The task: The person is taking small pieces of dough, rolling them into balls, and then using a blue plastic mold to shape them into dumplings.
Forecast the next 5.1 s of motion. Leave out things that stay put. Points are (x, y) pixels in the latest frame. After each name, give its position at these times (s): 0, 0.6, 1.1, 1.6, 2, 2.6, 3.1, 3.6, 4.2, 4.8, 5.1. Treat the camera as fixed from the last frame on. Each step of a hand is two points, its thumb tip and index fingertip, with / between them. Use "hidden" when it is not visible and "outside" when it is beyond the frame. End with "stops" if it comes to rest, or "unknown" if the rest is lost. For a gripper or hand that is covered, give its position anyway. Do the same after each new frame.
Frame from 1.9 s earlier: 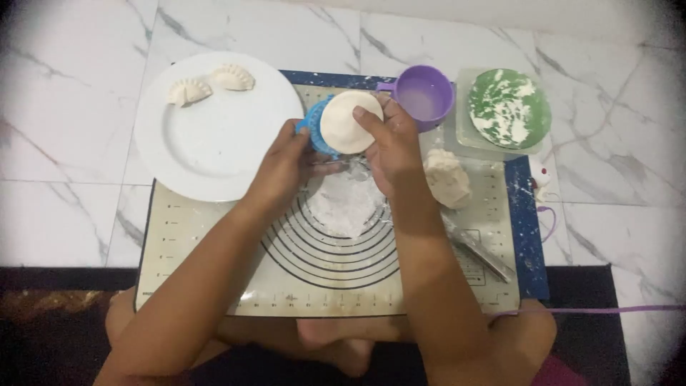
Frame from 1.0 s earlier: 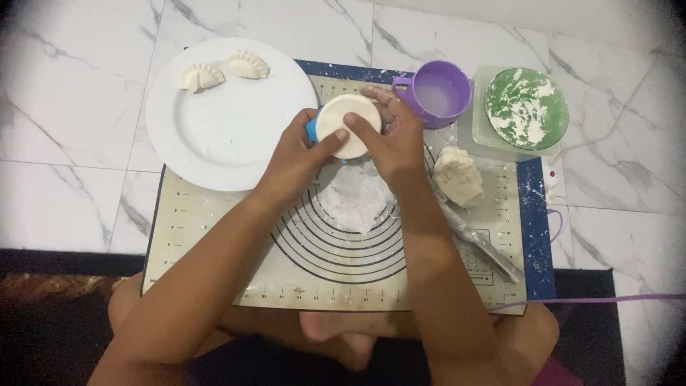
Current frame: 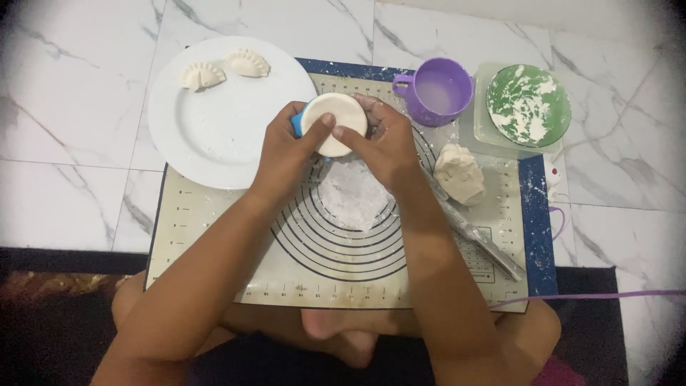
blue plastic dumpling mold: (326, 125) (324, 122) (325, 127) (326, 126) (328, 119) (330, 120) (333, 113) (328, 124) (332, 130) (329, 128) (330, 133)
dough wrapper / dumpling: (334, 124) (333, 120) (333, 127) (334, 126) (341, 118) (351, 118) (349, 113) (342, 113) (338, 126) (335, 124) (328, 132)
left hand: (331, 114)/(324, 114) (325, 110)/(318, 111) (340, 122)/(319, 113) (330, 112)/(318, 112) (298, 99)/(322, 102) (331, 126)/(342, 108) (326, 123)/(328, 105) (337, 137)/(330, 108) (342, 144)/(338, 120) (337, 139)/(330, 120) (340, 141)/(332, 118)
right hand: (336, 132)/(355, 99) (333, 126)/(350, 99) (344, 117)/(348, 110) (348, 114)/(351, 109) (350, 111)/(359, 100) (353, 110)/(356, 103) (325, 142)/(367, 79) (338, 158)/(347, 87) (344, 163)/(345, 113) (342, 153)/(340, 105) (343, 131)/(336, 108)

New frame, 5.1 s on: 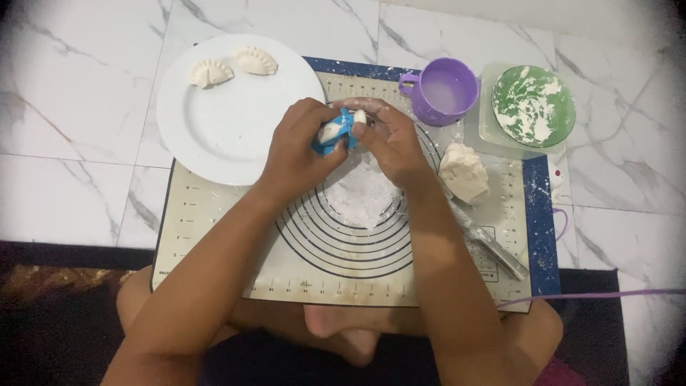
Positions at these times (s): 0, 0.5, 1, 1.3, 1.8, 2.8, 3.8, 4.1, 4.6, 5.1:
blue plastic dumpling mold: (337, 131) (329, 117) (338, 127) (337, 127) (336, 120) (299, 96) (340, 116) (350, 104) (348, 106) (343, 104)
dough wrapper / dumpling: (334, 130) (334, 113) (337, 127) (336, 127) (336, 115) (303, 87) (343, 109) (351, 102) (358, 106) (359, 103)
small dough scrap: (360, 117) (364, 110) (363, 116) (362, 116) (365, 115) (383, 113) (365, 138) stops
left hand: (346, 139)/(339, 115) (336, 127)/(327, 107) (342, 137)/(339, 118) (342, 138)/(336, 115) (339, 131)/(334, 109) (300, 89)/(299, 82) (336, 122)/(342, 109) (352, 124)/(336, 115) (319, 106)/(329, 106) (328, 114)/(334, 109)
right hand: (351, 129)/(343, 105) (355, 118)/(353, 94) (354, 114)/(346, 101) (351, 113)/(341, 105) (349, 109)/(345, 117) (368, 110)/(373, 92) (349, 133)/(358, 93) (350, 121)/(364, 93) (369, 109)/(378, 85) (351, 127)/(369, 83)

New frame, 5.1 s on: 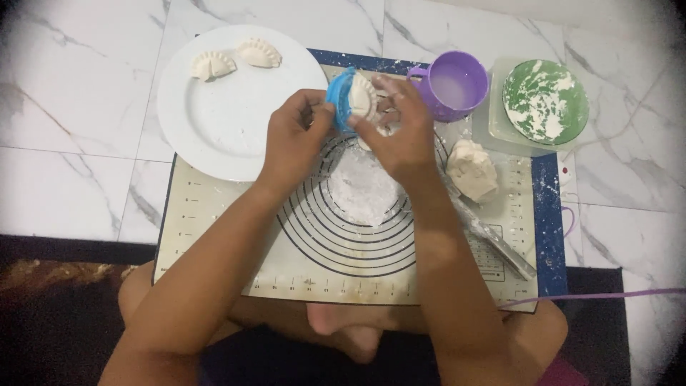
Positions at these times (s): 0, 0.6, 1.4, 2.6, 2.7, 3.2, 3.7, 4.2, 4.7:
blue plastic dumpling mold: (345, 100) (352, 112) (257, 39) (106, 23) (107, 24) (109, 21) (121, 21) (140, 22) (147, 22)
dough wrapper / dumpling: (362, 99) (369, 107) (384, 96) (246, 61) (250, 63) (247, 64) stops
white dough dumpling: (212, 65) (212, 65) (212, 65) (212, 65) (212, 65) (209, 64) (279, 48) (356, 122) (359, 119)
left hand: (330, 110)/(336, 104) (345, 125)/(345, 114) (226, 51)/(237, 45) (83, 54)/(102, 36) (83, 55)/(102, 37) (89, 54)/(105, 37) (95, 53)/(113, 34) (112, 49)/(131, 32) (118, 47)/(137, 33)
right hand: (354, 122)/(372, 78) (357, 116)/(370, 89) (392, 97)/(398, 74) (258, 77)/(246, 53) (265, 85)/(248, 48) (230, 73)/(207, 50) (295, 56)/(296, 33) (355, 139)/(355, 115) (364, 130)/(358, 106)

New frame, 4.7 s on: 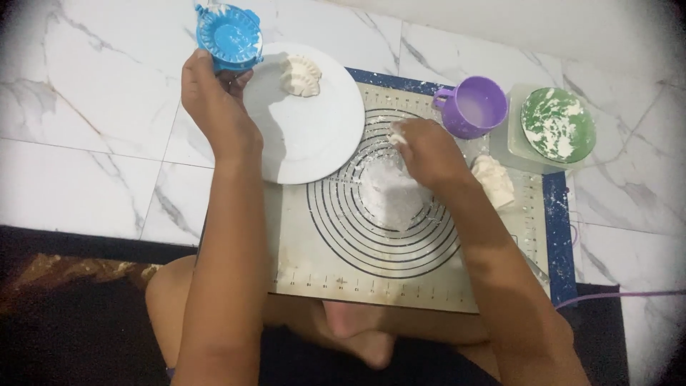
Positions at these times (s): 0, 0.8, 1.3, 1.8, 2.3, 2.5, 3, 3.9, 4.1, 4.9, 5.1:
blue plastic dumpling mold: (229, 38) (235, 39) (240, 41) (254, 45) (308, 69) (337, 84) (349, 96) stops
white dough dumpling: (398, 136) (404, 141) (382, 128) (417, 121) (415, 138) (424, 141) (415, 128) (427, 155) stops
left hand: (203, 58)/(217, 46) (207, 59)/(221, 48) (212, 58)/(224, 49) (227, 62)/(237, 50) (280, 68)/(292, 64) (312, 76)/(321, 78) (323, 85)/(333, 85) stops
right hand: (400, 146)/(394, 124) (401, 147)/(401, 123) (383, 136)/(382, 116) (428, 118)/(419, 96) (416, 120)/(416, 113) (436, 102)/(424, 127) (436, 107)/(415, 99) (444, 104)/(434, 140) (443, 104)/(436, 139) (454, 105)/(436, 135) (452, 101)/(437, 139)

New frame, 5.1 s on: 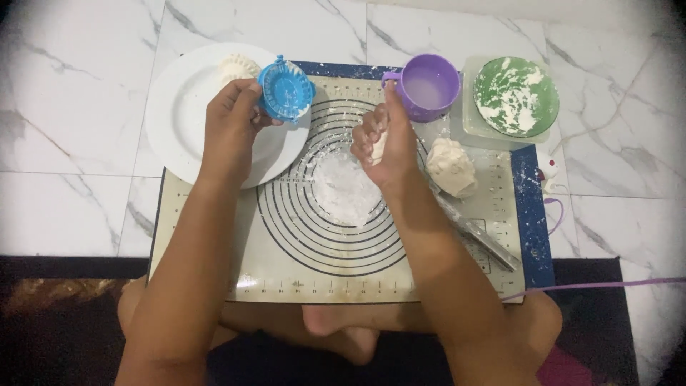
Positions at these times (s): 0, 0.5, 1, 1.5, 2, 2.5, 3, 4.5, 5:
blue plastic dumpling mold: (285, 90) (285, 89) (285, 91) (284, 89) (285, 91) (286, 91) (286, 91) (301, 112) (307, 127)
white dough dumpling: (378, 147) (372, 129) (376, 126) (384, 136) (367, 116) (382, 139) (376, 121) (336, 151) (336, 151)
clear plastic film: hidden hidden hidden hidden hidden hidden hidden (377, 113) (339, 119)
left hand: (254, 84)/(270, 84) (254, 83)/(269, 83) (255, 85)/(269, 86) (255, 84)/(270, 84) (254, 86)/(270, 85) (257, 84)/(271, 85) (256, 87)/(272, 86) (270, 99)/(294, 95) (307, 123)/(301, 115)
right hand: (398, 84)/(385, 126) (373, 101)/(364, 104) (391, 91)/(378, 102) (388, 89)/(390, 121) (380, 94)/(369, 87) (386, 89)/(388, 128) (382, 91)/(372, 95) (373, 121)/(373, 110) (337, 124)/(339, 118)

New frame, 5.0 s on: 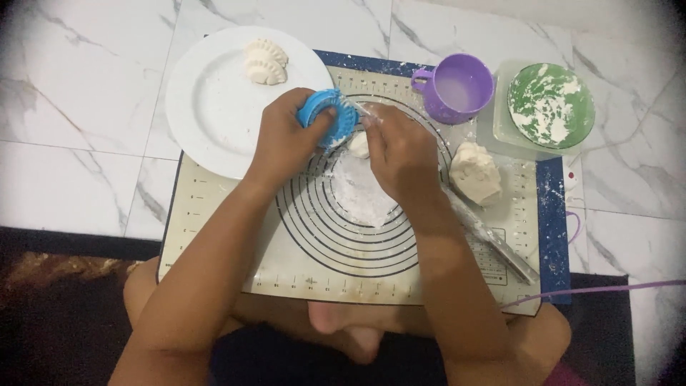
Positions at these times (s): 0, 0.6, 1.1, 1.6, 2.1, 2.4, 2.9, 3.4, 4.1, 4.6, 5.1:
blue plastic dumpling mold: (329, 118) (331, 117) (336, 123) (335, 125) (336, 123) (336, 118) (340, 115) (344, 115) (334, 115) (331, 110) (330, 109)
clear plastic film: (366, 112) (355, 114) (359, 124) (355, 136) (358, 141) (358, 139) (362, 135) (371, 129) (378, 133) (375, 131) (393, 122)
left hand: (330, 113)/(324, 105) (332, 121)/(329, 109) (340, 125)/(336, 110) (340, 124)/(340, 111) (339, 124)/(338, 110) (338, 118)/(337, 105) (342, 115)/(336, 102) (343, 122)/(335, 111) (328, 111)/(321, 110) (326, 108)/(316, 107) (326, 107)/(317, 104)
right hand: (364, 117)/(365, 111) (362, 116)/(369, 123) (369, 130)/(372, 141) (363, 144)/(359, 161) (360, 147)/(356, 162) (359, 144)/(357, 161) (369, 144)/(367, 161) (374, 140)/(372, 130) (380, 137)/(381, 144) (374, 136)/(382, 144) (389, 135)/(395, 128)

